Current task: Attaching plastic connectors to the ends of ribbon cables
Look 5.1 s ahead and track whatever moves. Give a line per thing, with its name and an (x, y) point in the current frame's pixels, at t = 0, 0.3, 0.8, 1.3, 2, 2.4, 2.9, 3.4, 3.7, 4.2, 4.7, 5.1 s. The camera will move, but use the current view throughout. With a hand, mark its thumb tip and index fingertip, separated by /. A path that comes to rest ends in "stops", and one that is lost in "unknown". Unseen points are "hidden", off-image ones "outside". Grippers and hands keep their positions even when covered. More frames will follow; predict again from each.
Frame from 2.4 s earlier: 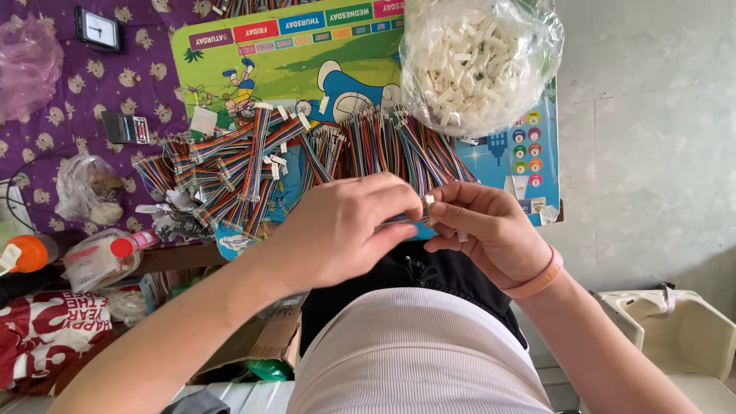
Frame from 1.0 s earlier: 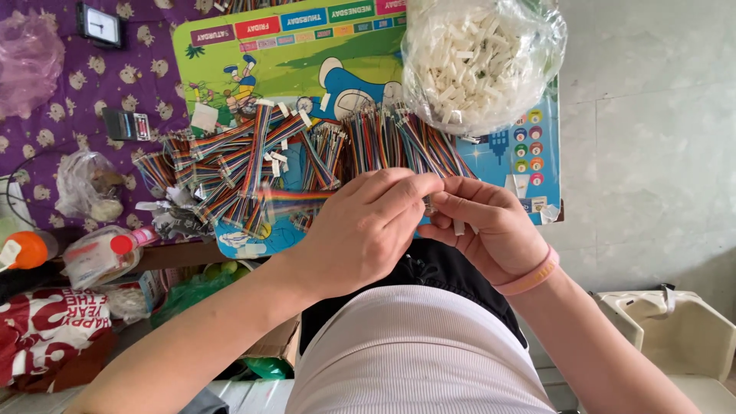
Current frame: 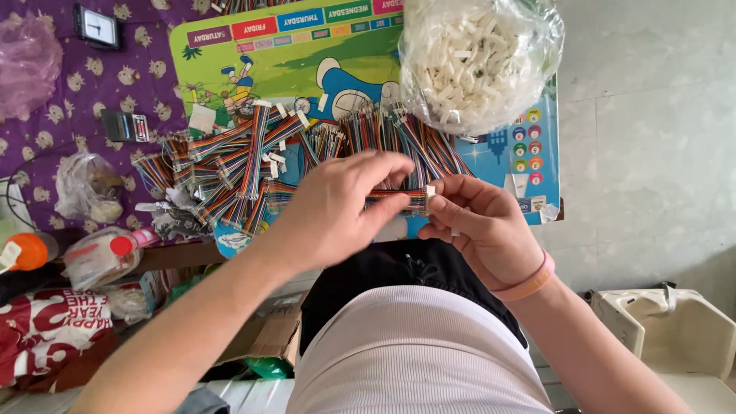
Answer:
rainbow ribbon cable: (374, 198) (384, 208) (395, 206) (398, 203) (378, 215) (355, 210) (357, 210) (342, 180) (340, 183) (333, 193) (336, 178) (331, 194)
left hand: (409, 204)/(413, 172) (406, 206)/(392, 231) (410, 206)/(399, 228) (403, 206)/(383, 222) (415, 242)/(412, 240) (400, 218)/(387, 226) (406, 206)/(391, 223) (405, 204)/(404, 203) (413, 206)/(424, 191) (413, 202)/(405, 207) (414, 200)/(406, 203) (420, 200)/(407, 205)
right hand: (434, 203)/(430, 193) (426, 210)/(424, 203) (425, 208)/(424, 204) (418, 208)/(419, 206) (437, 196)/(432, 192) (438, 205)/(430, 198) (434, 203)/(429, 198) (442, 197)/(442, 199) (438, 199)/(440, 200) (428, 199)/(423, 195) (434, 192)/(428, 187) (426, 194)/(421, 187)

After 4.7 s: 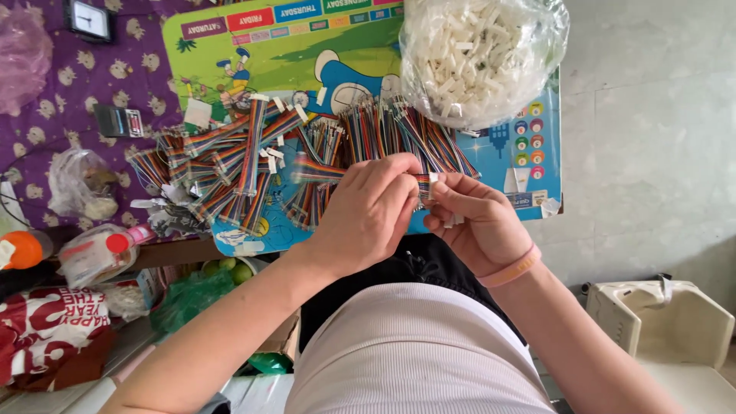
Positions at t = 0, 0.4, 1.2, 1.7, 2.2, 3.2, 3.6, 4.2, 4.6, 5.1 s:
rainbow ribbon cable: (337, 175) (332, 191) (418, 213) (417, 208) (407, 215) (411, 220) (416, 218) (306, 137) (251, 145) (251, 145)
white plastic connector: (434, 179) (426, 181) (434, 192) (433, 192) (452, 188) (436, 199) (435, 198) (329, 114) (260, 98) (260, 98)
rainbow ribbon cable: hidden hidden hidden hidden hidden hidden hidden (440, 152) (435, 152) (412, 146)
left hand: (418, 197)/(409, 200) (423, 197)/(410, 202) (413, 194)/(405, 204) (415, 189)/(408, 200) (398, 199)/(394, 211) (410, 193)/(405, 208) (415, 195)/(408, 204) (306, 153)/(308, 155) (340, 164)/(339, 149) (437, 171)/(439, 186)
right hand: (437, 188)/(431, 183) (429, 190)/(423, 183) (441, 191)/(429, 199) (434, 196)/(423, 194) (459, 196)/(448, 189) (447, 207)/(433, 195) (444, 206)/(430, 194) (492, 156)/(483, 166) (447, 187)/(464, 176) (446, 182)/(449, 212)

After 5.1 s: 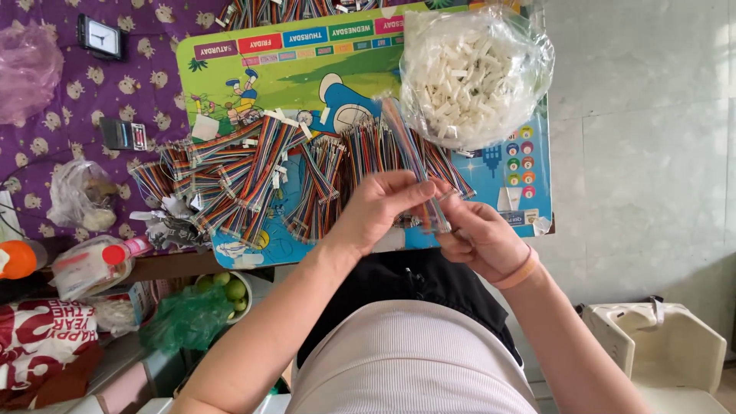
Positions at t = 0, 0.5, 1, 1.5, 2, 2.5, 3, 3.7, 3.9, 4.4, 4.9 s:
rainbow ribbon cable: (412, 163) (418, 142) (391, 167) (386, 244) (375, 234) (368, 240) (365, 245) (354, 256) stops
white plastic connector: hidden hidden hidden hidden (457, 204) (438, 193) (424, 222) (425, 233) (423, 235) (424, 224) (421, 238)
left hand: (436, 187)/(438, 200) (432, 196)/(442, 197) (390, 133)/(403, 134) (430, 199)/(424, 217) (420, 193)/(422, 199) (412, 222)/(415, 233) (414, 237)/(413, 244) (409, 256)/(406, 260) (408, 253)/(405, 256) (404, 243)/(406, 249) (404, 254)/(406, 260)
right hand: (443, 199)/(447, 227) (420, 218)/(422, 223) (421, 228)/(428, 239) (423, 172)/(419, 182) (454, 174)/(432, 146) (437, 189)/(425, 183) (420, 225)/(407, 211) (434, 234)/(424, 228) (436, 236)/(425, 227) (433, 230)/(425, 225) (427, 242)/(421, 234)

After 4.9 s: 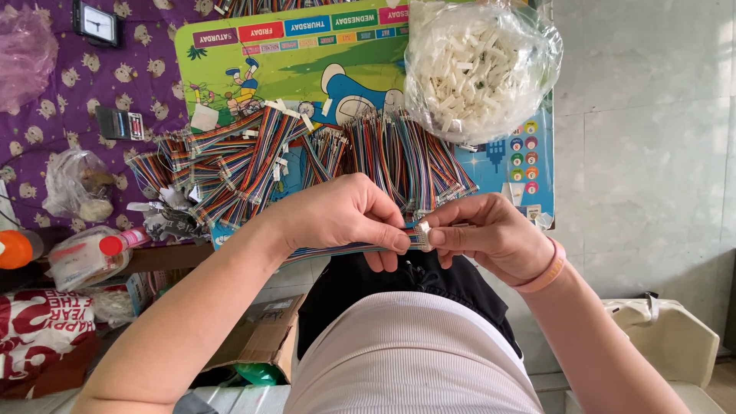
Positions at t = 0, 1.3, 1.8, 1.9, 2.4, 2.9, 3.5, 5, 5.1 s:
rainbow ribbon cable: (354, 247) (401, 233) (394, 244) (401, 240) (396, 216) (394, 211) (388, 212) (400, 230) (393, 223)
white plastic connector: (424, 232) (414, 224) (417, 227) (420, 225) (420, 212) (420, 205) (421, 204) (440, 226) (439, 217)
left hand: (408, 248)/(409, 255) (404, 238)/(402, 252) (402, 237)/(398, 259) (407, 237)/(402, 258) (399, 218)/(382, 238) (399, 221)/(382, 234) (403, 225)/(406, 197) (384, 225)/(379, 225) (382, 218)/(379, 221)
right hand: (431, 236)/(424, 228) (418, 232)/(418, 225) (413, 236)/(412, 228) (417, 233)/(417, 225) (416, 219)/(416, 212) (418, 212)/(419, 207) (421, 206)/(414, 194) (434, 232)/(427, 217) (439, 227)/(434, 214)

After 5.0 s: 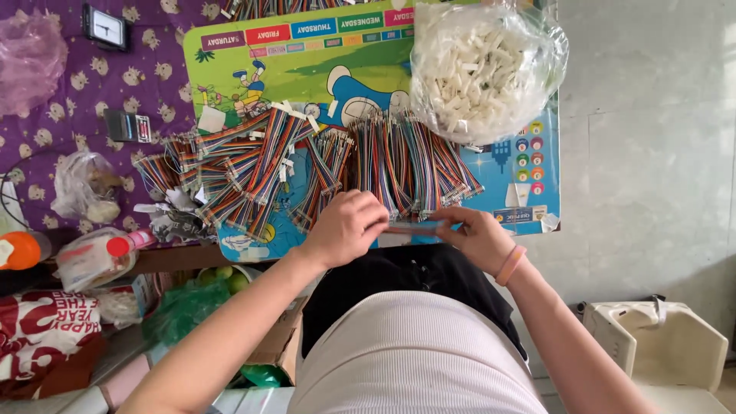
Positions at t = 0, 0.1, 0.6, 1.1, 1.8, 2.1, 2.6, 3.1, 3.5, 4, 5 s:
rainbow ribbon cable: (405, 229) (398, 221) (405, 187) (407, 168) (409, 231) (435, 209) (248, 139) (249, 145) stops
white plastic connector: (445, 224) (444, 215) (410, 140) (441, 135) (463, 177) (455, 177) (254, 104) (250, 99) stops
rainbow ribbon cable: hidden hidden hidden hidden hidden hidden (426, 169) (431, 154) (437, 132) (389, 200) (393, 235)
left hand: (389, 225)/(383, 224) (387, 217)/(383, 220) (412, 193)/(409, 196) (411, 169)/(413, 177) (438, 188)/(436, 199) (442, 177)/(437, 192) (256, 115)/(241, 98) (431, 191)/(431, 207) (443, 193)/(452, 204) (413, 137)/(422, 159) (431, 197)/(426, 207)
right hand: (438, 231)/(431, 217) (443, 226)/(438, 213) (476, 190)/(473, 177) (461, 172)/(457, 145) (460, 186)/(459, 176) (449, 185)/(448, 179) (427, 208)/(446, 201) (453, 199)/(438, 226) (430, 214)/(427, 231) (455, 197)/(433, 204) (440, 158)/(435, 193)

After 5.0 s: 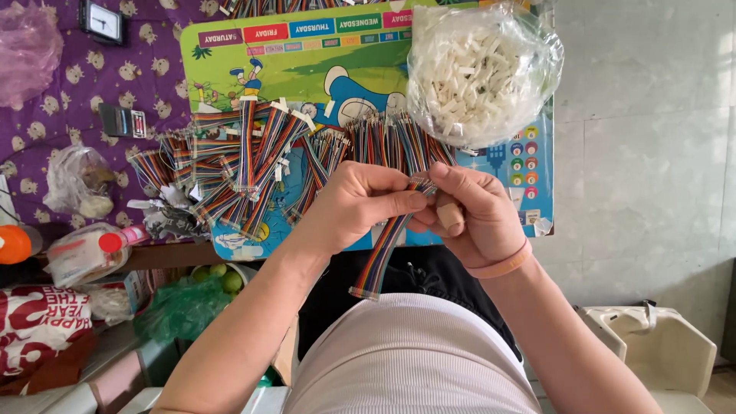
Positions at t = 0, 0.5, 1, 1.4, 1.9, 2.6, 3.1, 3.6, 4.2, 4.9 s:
rainbow ribbon cable: (386, 239) (379, 247) (382, 228) (367, 243) (370, 252) (349, 252) stops
white plastic connector: hidden hidden hidden (431, 203) (412, 219) (424, 229) (426, 233) (426, 232) (425, 227) (429, 234)
left hand: (425, 203)/(420, 213) (430, 203)/(424, 217) (415, 193)/(421, 202) (413, 228)/(415, 238) (420, 251)/(418, 259) (411, 248)/(405, 254) (409, 248)/(405, 255) (405, 244)/(406, 254) (406, 241)/(404, 255) (411, 239)/(411, 254)
right hand: (435, 164)/(429, 198) (413, 181)/(408, 186) (432, 168)/(420, 196) (434, 211)/(428, 167) (421, 223)/(412, 203) (434, 228)/(425, 222) (437, 234)/(426, 225) (437, 236)/(426, 224) (433, 232)/(429, 227) (436, 236)/(431, 229)

